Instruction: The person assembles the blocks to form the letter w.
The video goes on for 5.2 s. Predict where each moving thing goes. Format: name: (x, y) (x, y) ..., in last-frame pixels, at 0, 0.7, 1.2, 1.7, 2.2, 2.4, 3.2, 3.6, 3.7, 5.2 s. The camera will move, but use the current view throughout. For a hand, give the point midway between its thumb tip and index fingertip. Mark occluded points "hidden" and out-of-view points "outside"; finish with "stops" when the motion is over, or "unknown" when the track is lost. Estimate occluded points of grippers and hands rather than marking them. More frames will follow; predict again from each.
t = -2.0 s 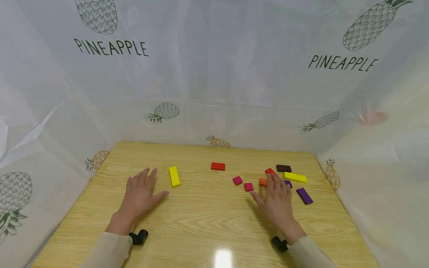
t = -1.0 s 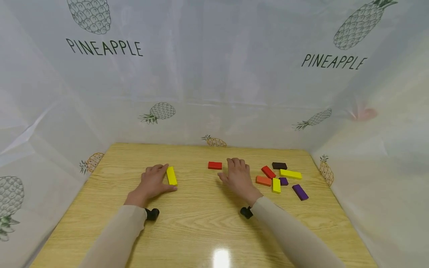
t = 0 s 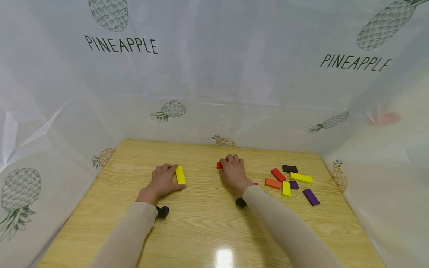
long yellow block: (181, 175) (182, 175) (181, 175) (183, 177) (200, 199) (201, 202) stops
red rectangular block: (220, 165) (221, 164) (221, 166) (222, 165) (222, 164) (222, 165) (223, 164) (224, 164) (224, 164) (202, 174)
left hand: (180, 177) (181, 177) (181, 177) (183, 180) (201, 202) (203, 206) (203, 203) (203, 205) stops
right hand: (221, 167) (223, 167) (224, 168) (226, 169) (226, 169) (226, 168) (227, 169) (227, 170) (227, 170) (205, 175)

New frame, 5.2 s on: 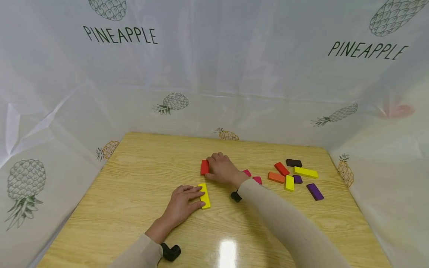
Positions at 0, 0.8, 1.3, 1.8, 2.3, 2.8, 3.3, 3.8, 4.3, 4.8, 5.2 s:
red rectangular block: (204, 167) (201, 171) (201, 173) stops
left hand: (204, 201) (204, 201) (205, 201) (205, 200) (204, 200) (204, 199) (202, 192) (205, 194) (205, 194) unknown
right hand: (207, 169) (202, 173) (202, 174) (201, 175) (201, 176) (201, 176) (208, 173) (219, 176) (235, 176) (250, 176) (250, 175)

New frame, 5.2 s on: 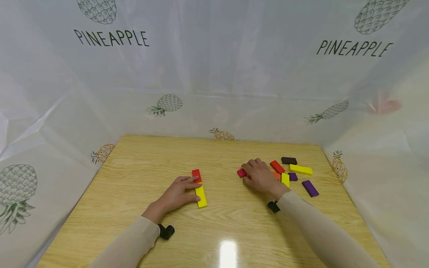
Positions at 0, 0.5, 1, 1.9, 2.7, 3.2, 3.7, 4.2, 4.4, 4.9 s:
small pink square block: (241, 173) (241, 174) (239, 174) (226, 190) (214, 206) (211, 209) stops
right hand: (245, 174) (245, 176) (244, 176) (231, 192) (218, 209) (215, 212) (214, 213) (214, 213) (214, 213) (216, 209)

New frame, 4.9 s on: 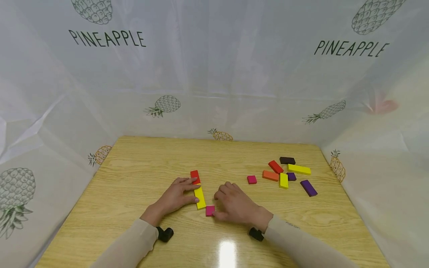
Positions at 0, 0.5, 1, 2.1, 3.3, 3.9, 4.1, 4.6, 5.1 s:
orange rectangular block: (270, 176) (270, 176) (270, 176) (268, 180) (268, 180) (258, 177) (249, 182) (230, 193) (222, 198)
right hand: (215, 210) (233, 196) (265, 182) (270, 184) (276, 186) (264, 184) (254, 188) (235, 198) (227, 202)

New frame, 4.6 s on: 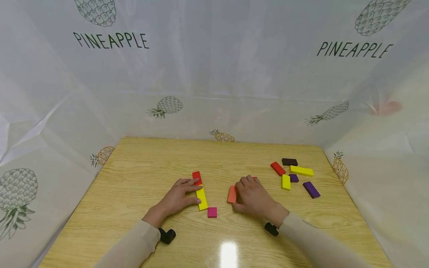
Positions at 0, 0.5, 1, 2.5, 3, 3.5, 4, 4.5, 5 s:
orange rectangular block: (232, 194) (224, 199) stops
right hand: (237, 199) (229, 204) (227, 204) (225, 204) (227, 201) (251, 191) (277, 187) (287, 186) (291, 184)

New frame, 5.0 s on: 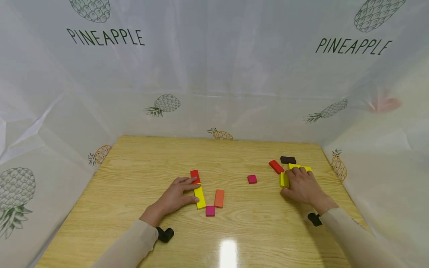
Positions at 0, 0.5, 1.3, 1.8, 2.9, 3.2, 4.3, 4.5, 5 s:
short yellow block: (284, 179) (283, 180) (274, 175) (248, 173) (222, 176) (221, 177) (221, 181) stops
right hand: (289, 182) (287, 183) (279, 179) (253, 175) (225, 180) (225, 179) (225, 183) stops

